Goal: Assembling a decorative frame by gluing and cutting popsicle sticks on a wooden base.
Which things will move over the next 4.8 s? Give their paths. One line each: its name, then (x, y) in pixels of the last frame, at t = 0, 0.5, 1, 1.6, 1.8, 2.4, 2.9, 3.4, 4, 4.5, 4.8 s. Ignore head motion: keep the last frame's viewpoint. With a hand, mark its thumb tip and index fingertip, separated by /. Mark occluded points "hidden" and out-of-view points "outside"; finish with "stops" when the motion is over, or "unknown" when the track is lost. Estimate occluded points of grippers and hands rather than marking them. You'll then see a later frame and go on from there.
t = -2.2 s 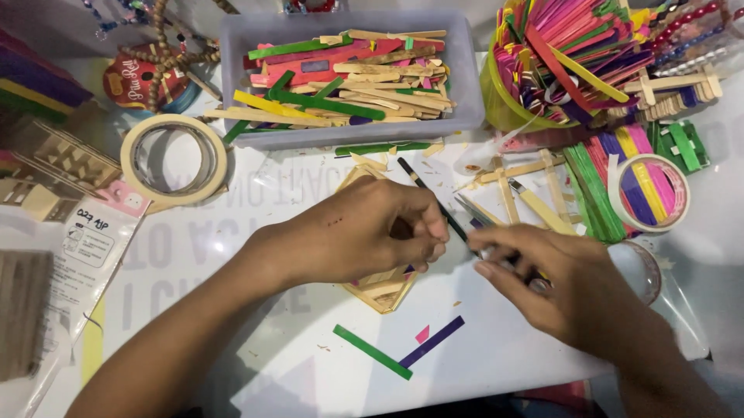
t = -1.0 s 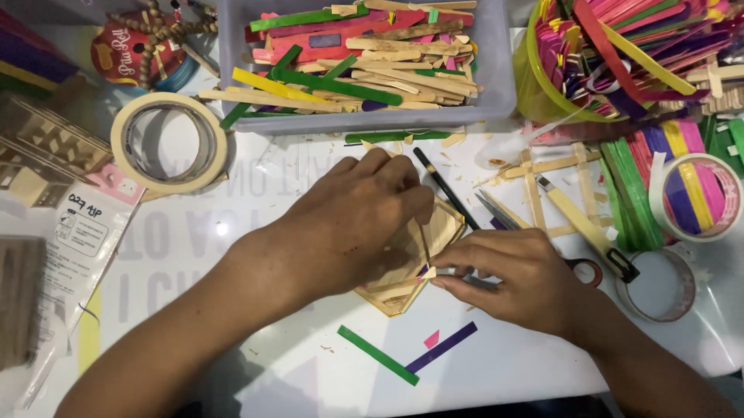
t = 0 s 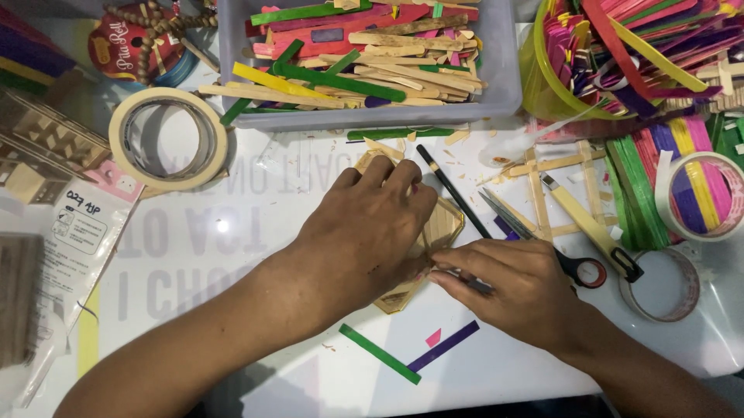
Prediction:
popsicle-stick tray with yellow rim: (416, 238) (417, 238) (419, 237) (420, 237) (421, 237) (421, 237) (414, 243) (398, 237) (420, 246) (445, 252) (456, 248)
left hand: (428, 264)/(414, 209) (425, 263)/(416, 203) (428, 262)/(416, 205) (407, 234)/(414, 204) (414, 242)/(415, 203) (424, 258)/(414, 210) (425, 237)/(410, 190) (417, 235)/(388, 178) (457, 252)/(408, 188) (474, 276)/(444, 171) (481, 280)/(451, 166)
right hand: (429, 276)/(439, 258) (428, 277)/(435, 267) (429, 276)/(436, 272) (425, 278)/(432, 268) (423, 278)/(430, 271) (430, 283)/(437, 269) (427, 271)/(435, 276) (425, 270)/(425, 272) (471, 268)/(472, 258) (493, 264)/(510, 257) (510, 269)/(524, 255)

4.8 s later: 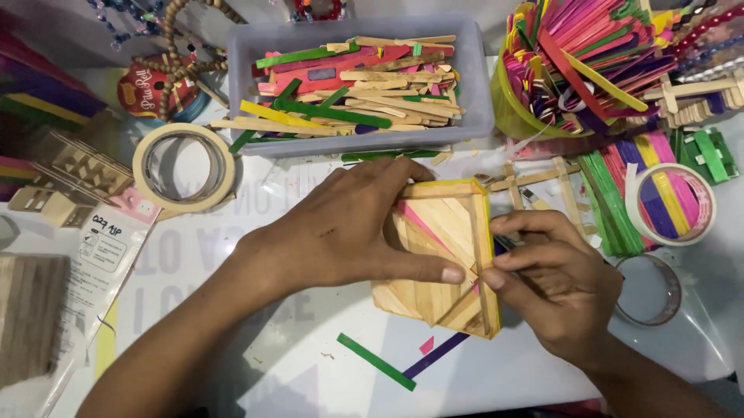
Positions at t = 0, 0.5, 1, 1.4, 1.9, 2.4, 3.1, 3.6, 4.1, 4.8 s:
popsicle-stick tray with yellow rim: (436, 255) (454, 261) (446, 250) (446, 253) (437, 234) (433, 231) (419, 177) (442, 233) (440, 236) (437, 240)
white glue bottle with long nozzle: (488, 166) (488, 166) (488, 166) (488, 166) (489, 163) (563, 201) (711, 205) (656, 217) (681, 237) (667, 260)
left hand: (454, 281)/(431, 184) (463, 311)/(434, 222) (440, 307)/(411, 201) (439, 315)/(405, 209) (442, 291)/(401, 189) (451, 281)/(388, 185) (406, 194)/(376, 114) (446, 259)/(410, 187) (443, 258)/(410, 191) (442, 262)/(413, 193)
right hand: (489, 275)/(500, 261) (494, 284)/(507, 273) (539, 175)/(596, 126) (503, 180)/(526, 160) (474, 178)/(513, 183) (532, 205)/(542, 191) (717, 222)/(695, 180) (671, 229)/(626, 200) (715, 254)/(687, 217) (649, 271)/(674, 241)

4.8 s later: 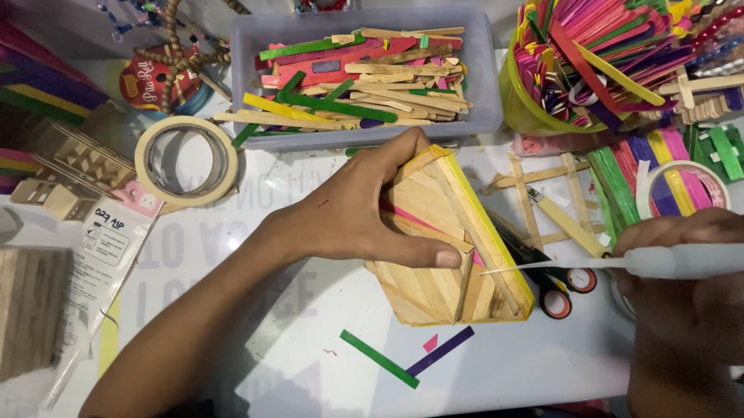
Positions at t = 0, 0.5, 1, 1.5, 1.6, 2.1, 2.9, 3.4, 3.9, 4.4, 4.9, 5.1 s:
popsicle-stick tray with yellow rim: (446, 238) (444, 235) (441, 234) (441, 233) (441, 233) (440, 233) (440, 235) (440, 235) (441, 236) (440, 238) (449, 226) (451, 224)
left hand: (452, 261)/(422, 189) (451, 258)/(423, 187) (448, 253)/(419, 186) (448, 253)/(419, 187) (449, 253)/(418, 187) (448, 255)/(419, 186) (450, 256)/(420, 187) (450, 257)/(421, 188) (451, 256)/(421, 189) (453, 260)/(428, 185) (455, 263)/(442, 166) (456, 264)/(443, 166)
right hand: (664, 271)/(691, 241) (718, 279)/(682, 236) (711, 279)/(682, 236) (694, 267)/(657, 262) (706, 273)/(650, 264) (708, 283)/(680, 238) (710, 278)/(654, 257) (654, 261)/(679, 246) (708, 284)/(680, 245) (683, 263)/(662, 273) (728, 266)/(672, 263) (726, 270)/(678, 261)

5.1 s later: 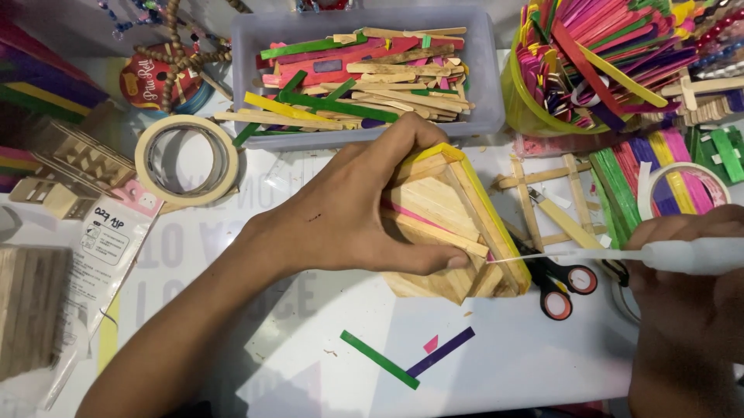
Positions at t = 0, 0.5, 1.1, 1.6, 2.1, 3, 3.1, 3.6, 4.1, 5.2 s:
popsicle-stick tray with yellow rim: (453, 224) (451, 225) (454, 225) (456, 227) (456, 228) (454, 225) (452, 223) (451, 222) (448, 221) (479, 222)
white glue bottle with long nozzle: (693, 255) (691, 257) (687, 260) (686, 260) (685, 260) (685, 262) (687, 262) (689, 263) (700, 257) (563, 209)
left hand: (459, 264)/(446, 166) (435, 256)/(447, 180) (437, 252)/(463, 180) (437, 256)/(462, 183) (440, 257)/(462, 183) (436, 255)/(461, 181) (435, 252)/(460, 178) (433, 254)/(458, 180) (453, 273)/(451, 169) (491, 259)/(466, 174)
right hand: (728, 272)/(680, 263) (721, 273)/(674, 262) (725, 276)/(686, 245) (717, 272)/(688, 244) (713, 274)/(684, 242) (708, 271)/(681, 250) (713, 265)/(667, 277) (721, 276)/(672, 269) (738, 276)/(695, 265) (511, 265)/(538, 212)

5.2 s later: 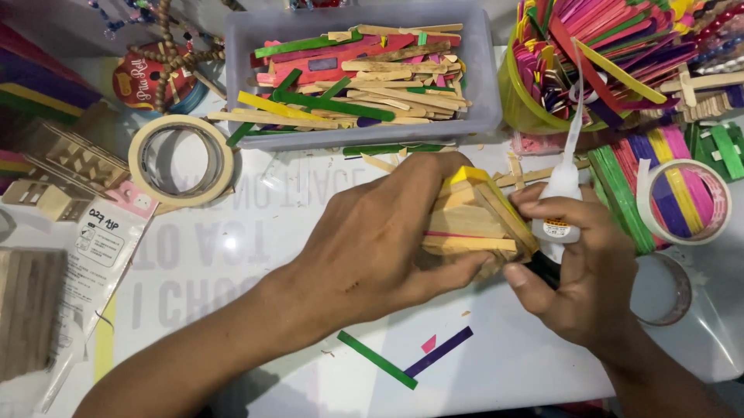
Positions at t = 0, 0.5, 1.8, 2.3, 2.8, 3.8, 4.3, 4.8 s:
popsicle-stick tray with yellow rim: (474, 221) (475, 229) (444, 284) (466, 213) (459, 194) (450, 185) (425, 173) (369, 235)
white glue bottle with long nozzle: (559, 207) (558, 224) (538, 201) (608, 194) (594, 193) (572, 196) (623, 173) (547, 195)
left hand: (485, 257)/(460, 172) (489, 262)/(462, 186) (448, 385)/(438, 389) (362, 266)/(337, 188) (381, 244)/(373, 191) (367, 231)/(365, 192) (347, 203)/(355, 176) (293, 212)/(301, 193)
right hand: (507, 263)/(534, 209) (504, 249)/(536, 220) (512, 231)/(516, 182) (544, 211)/(593, 173) (533, 206)/(579, 173) (511, 207)/(562, 173) (597, 200)/(593, 172) (522, 211)/(565, 163)

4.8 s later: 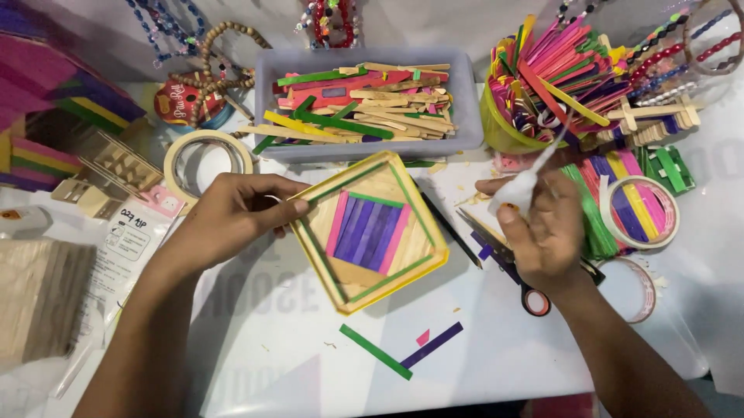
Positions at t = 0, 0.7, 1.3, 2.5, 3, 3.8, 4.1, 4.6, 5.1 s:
popsicle-stick tray with yellow rim: (367, 232) (346, 235) (333, 229) (342, 205) (392, 231) (402, 234) (402, 240) stops
white glue bottle with long nozzle: (515, 194) (477, 169) stops
green popsicle stick: (375, 352) (375, 352) (375, 352) (466, 251) hidden hidden hidden hidden hidden
left hand: (303, 210)/(310, 195) (283, 212)/(287, 190) (270, 197)/(278, 174) (268, 172)/(269, 144) (332, 195)/(320, 163) (343, 207)/(344, 190) (344, 209)/(347, 199) (348, 209)/(354, 205) (347, 210)/(352, 207)
right hand: (497, 211)/(529, 170) (475, 176)/(490, 160) (490, 199)/(509, 162) (453, 252)/(464, 197) (426, 231)/(424, 199) (430, 232)/(427, 214) (432, 237)/(428, 219) (428, 240)/(425, 219) (434, 238)/(431, 221)

